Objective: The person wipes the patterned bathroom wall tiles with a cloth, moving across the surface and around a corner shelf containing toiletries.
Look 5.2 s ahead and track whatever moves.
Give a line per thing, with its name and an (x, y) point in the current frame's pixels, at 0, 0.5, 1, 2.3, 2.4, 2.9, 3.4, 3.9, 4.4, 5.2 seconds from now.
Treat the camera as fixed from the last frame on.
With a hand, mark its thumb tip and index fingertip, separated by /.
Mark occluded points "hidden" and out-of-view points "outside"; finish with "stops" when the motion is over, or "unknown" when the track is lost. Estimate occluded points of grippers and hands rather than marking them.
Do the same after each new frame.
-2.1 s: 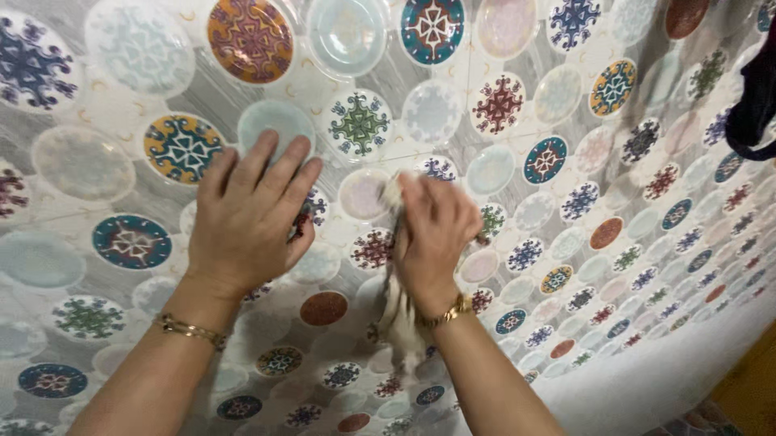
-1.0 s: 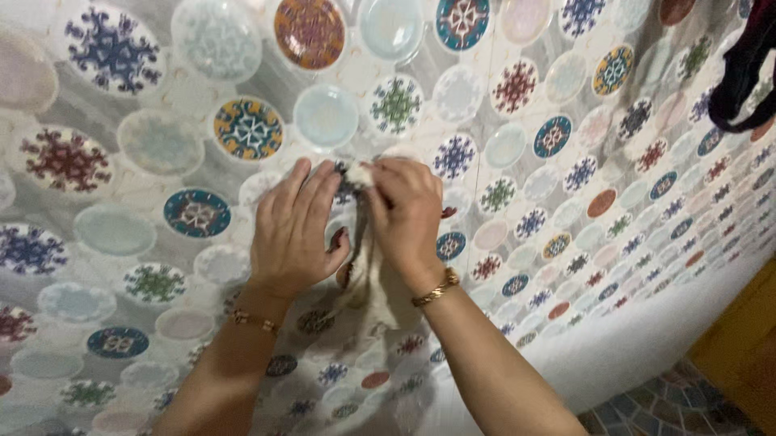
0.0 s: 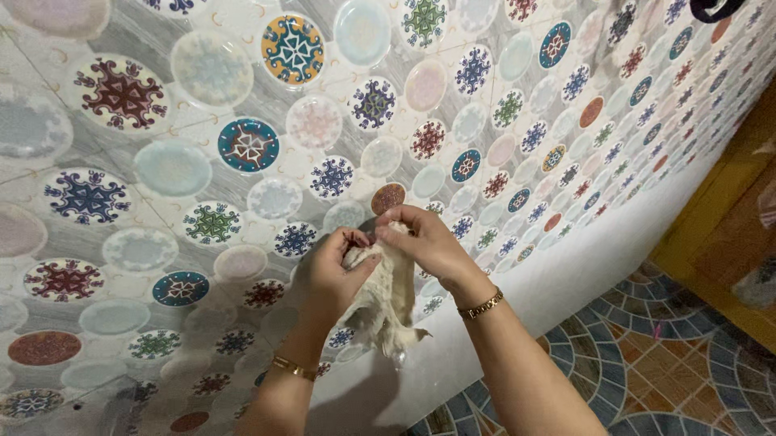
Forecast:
off-white cleaning cloth: (388, 291) (419, 291) (434, 154) (401, 207) (412, 214) (421, 143) (412, 210) (431, 190) (424, 183) (432, 194)
left hand: (376, 256)/(367, 242) (399, 231)/(397, 213) (405, 190)/(403, 144) (371, 139)/(377, 119) (367, 139)/(378, 121) (366, 149)/(381, 117) (362, 150)/(381, 116) (367, 156)/(380, 121) (369, 161)/(380, 123) (365, 163)/(373, 134)
right hand: (384, 231)/(380, 228) (427, 220)/(415, 209) (432, 169)/(437, 156) (394, 159)/(398, 140) (407, 165)/(410, 152) (420, 148)/(424, 135) (411, 158)/(414, 144) (430, 138)/(435, 124) (426, 129)/(431, 114) (434, 149)/(436, 145)

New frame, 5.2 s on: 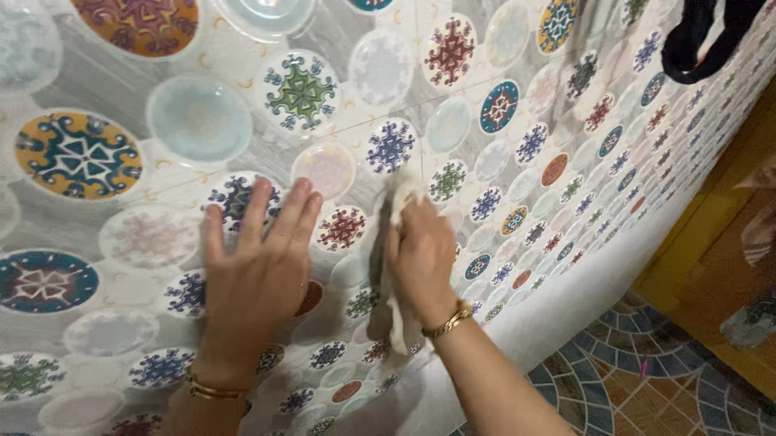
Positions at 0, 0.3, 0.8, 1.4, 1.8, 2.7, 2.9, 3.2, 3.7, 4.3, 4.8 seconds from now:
off-white cleaning cloth: (390, 279) (349, 300) (290, 219) (318, 307) (319, 294) (216, 348) (252, 337) (213, 354) (186, 356) (143, 395) (187, 384)
left hand: (300, 240)/(313, 199) (321, 243)/(325, 200) (240, 249)/(217, 204) (225, 258)/(217, 214) (221, 264)/(214, 217) (161, 286)/(120, 230) (130, 304)/(96, 249) (117, 319)/(89, 263) (91, 337)/(63, 279) (118, 339)/(89, 281) (126, 327)/(94, 272)
right hand: (396, 219)/(399, 214) (346, 222)/(346, 202) (300, 223)/(294, 198) (328, 248)/(325, 229) (317, 230)/(310, 204) (213, 270)/(196, 235) (261, 264)/(259, 250) (221, 281)/(213, 261) (190, 270)/(183, 255) (127, 291)/(96, 260) (181, 282)/(148, 247)

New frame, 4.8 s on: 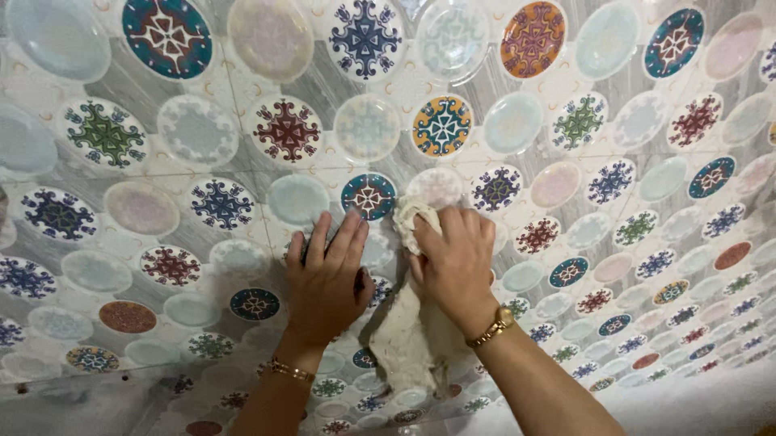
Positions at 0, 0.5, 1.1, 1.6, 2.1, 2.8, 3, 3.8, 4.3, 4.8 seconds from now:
off-white cleaning cloth: (407, 321) (389, 324) (344, 356) (338, 360) (338, 344) (347, 211) (339, 210) (277, 371) (275, 359) (304, 310)
left hand: (361, 269)/(362, 223) (361, 286)/(364, 245) (338, 296)/(335, 258) (337, 269)/(331, 255) (327, 259)/(319, 216) (346, 275)/(341, 223) (341, 279)/(330, 230) (257, 293)/(262, 288) (253, 299)/(255, 286) (214, 270)/(199, 216)
right hand: (413, 247)/(413, 216) (385, 214)/(404, 194) (353, 278)/(343, 268) (360, 246)/(376, 243) (332, 205)/(336, 198) (356, 211)/(357, 203) (347, 211)/(351, 204) (292, 293)/(294, 282) (276, 272)/(274, 253) (253, 232)/(263, 192)

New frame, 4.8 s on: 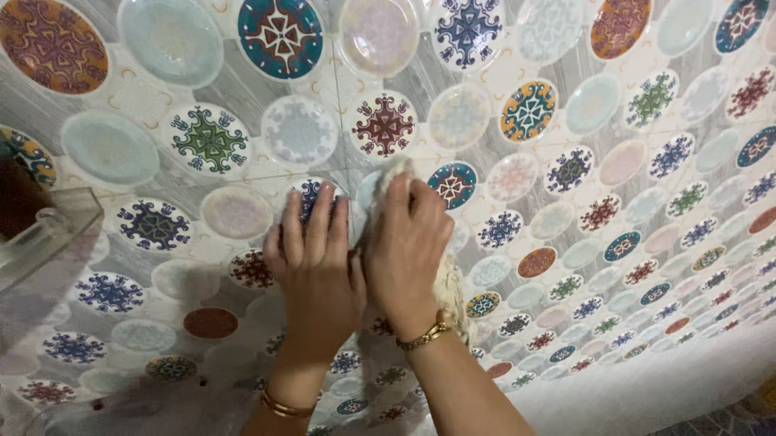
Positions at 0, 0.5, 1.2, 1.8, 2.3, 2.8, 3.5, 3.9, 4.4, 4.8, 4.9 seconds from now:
off-white cleaning cloth: (449, 285) (431, 276) (368, 225) (377, 264) (376, 243) (388, 243) (406, 275) (495, 285) (483, 337) (519, 325) (524, 325)
left hand: (355, 251)/(338, 199) (338, 241)/(334, 198) (339, 248)/(322, 212) (338, 255)/(317, 226) (338, 265)/(326, 237) (336, 265)/(326, 235) (353, 277)/(355, 245) (419, 275)/(417, 231) (452, 286)/(440, 266) (478, 301)/(484, 288) (480, 301)/(481, 284)
right hand: (383, 212)/(399, 172) (365, 225)/(370, 187) (372, 242)/(371, 213) (377, 277)/(370, 256) (373, 243)/(382, 238) (389, 242)/(397, 234) (420, 227)/(421, 212) (451, 244)/(458, 226) (486, 284)/(473, 260) (508, 292)/(504, 274) (511, 294)/(507, 276)

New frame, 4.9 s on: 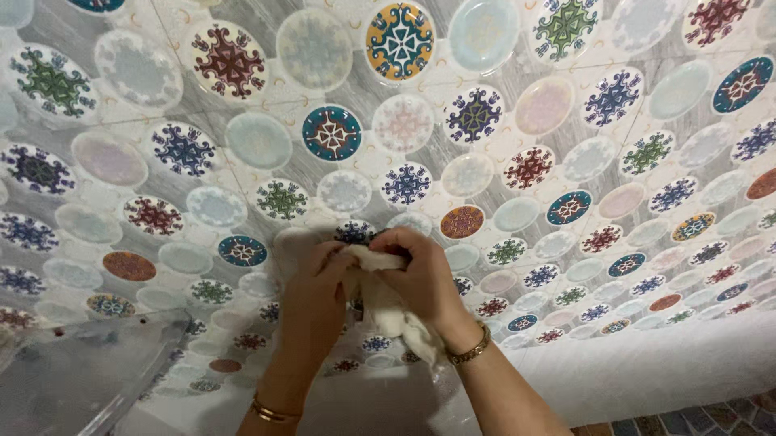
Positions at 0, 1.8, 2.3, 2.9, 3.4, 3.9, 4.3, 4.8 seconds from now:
off-white cleaning cloth: (388, 303) (334, 247) (366, 227) (373, 245) (338, 245) (361, 258) (362, 260) (395, 255)
left hand: (348, 275)/(351, 258) (325, 210)/(317, 187) (359, 219)/(360, 185) (361, 209)/(373, 176) (321, 189)/(333, 166) (356, 210)/(362, 186) (360, 216)/(363, 195) (396, 201)/(406, 181)

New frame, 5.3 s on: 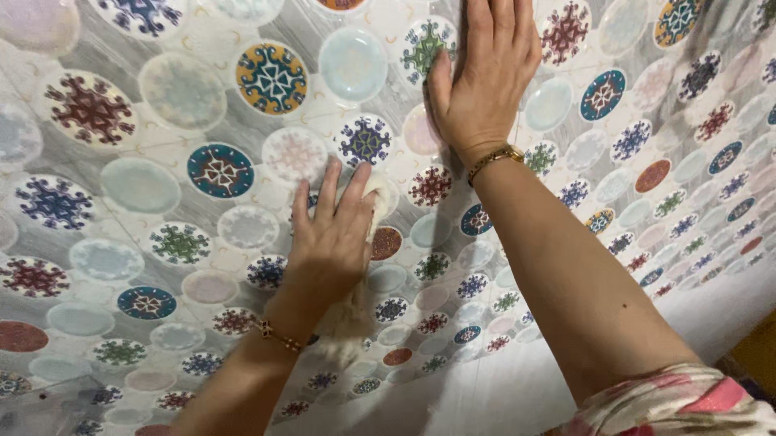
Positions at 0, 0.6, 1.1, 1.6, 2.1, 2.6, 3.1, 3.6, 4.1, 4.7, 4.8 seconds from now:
off-white cleaning cloth: (361, 279) (324, 271) (336, 273) (365, 270) (329, 302) (340, 310) (338, 306) (351, 310) (365, 301) (407, 275) (389, 298)
left hand: (364, 229)/(368, 196) (337, 256)/(349, 218) (347, 238)/(345, 212) (373, 229)/(371, 198) (330, 263)/(314, 246) (339, 295)/(325, 274) (338, 290)/(325, 273) (358, 275)/(341, 256) (365, 282)/(348, 258) (406, 258)/(405, 233) (390, 282)/(383, 251)
right hand: (445, 54)/outside (443, 56)/outside (436, 55)/(459, 9) (437, 147)/(447, 78) (400, 182)/(389, 127) (398, 186)/(387, 133) (398, 185)/(386, 133) (422, 164)/(404, 141) (426, 156)/(412, 134) stops

